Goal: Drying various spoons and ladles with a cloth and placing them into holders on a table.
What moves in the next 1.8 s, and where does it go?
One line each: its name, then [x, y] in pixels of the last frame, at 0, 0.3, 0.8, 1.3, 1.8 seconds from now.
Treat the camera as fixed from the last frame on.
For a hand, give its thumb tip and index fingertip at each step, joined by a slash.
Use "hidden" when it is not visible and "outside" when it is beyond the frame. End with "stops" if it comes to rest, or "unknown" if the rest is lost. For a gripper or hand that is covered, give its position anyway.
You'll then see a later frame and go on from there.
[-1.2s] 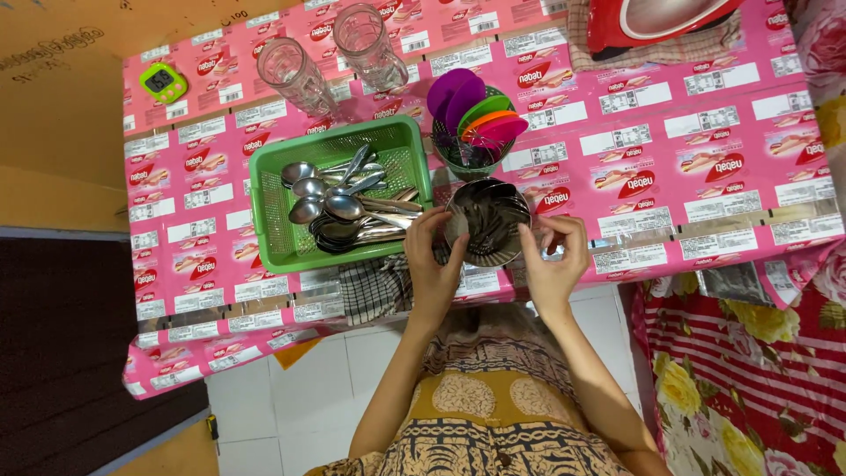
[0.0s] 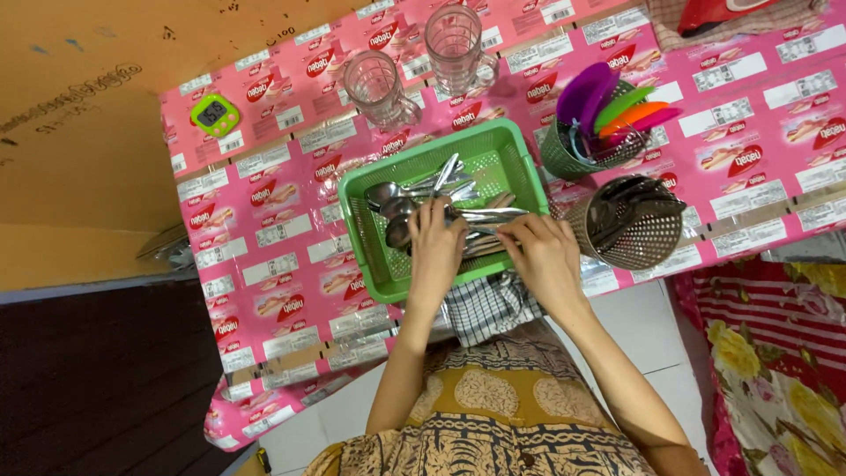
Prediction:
left hand: [464, 233]/[462, 223] [457, 233]/[458, 223] [448, 235]/[456, 221] [427, 249]/[394, 243] [452, 270]/[463, 268]
right hand: [499, 237]/[503, 229] [492, 237]/[495, 228] [491, 237]/[496, 233] [482, 246]/[488, 239] [504, 286]/[503, 273]

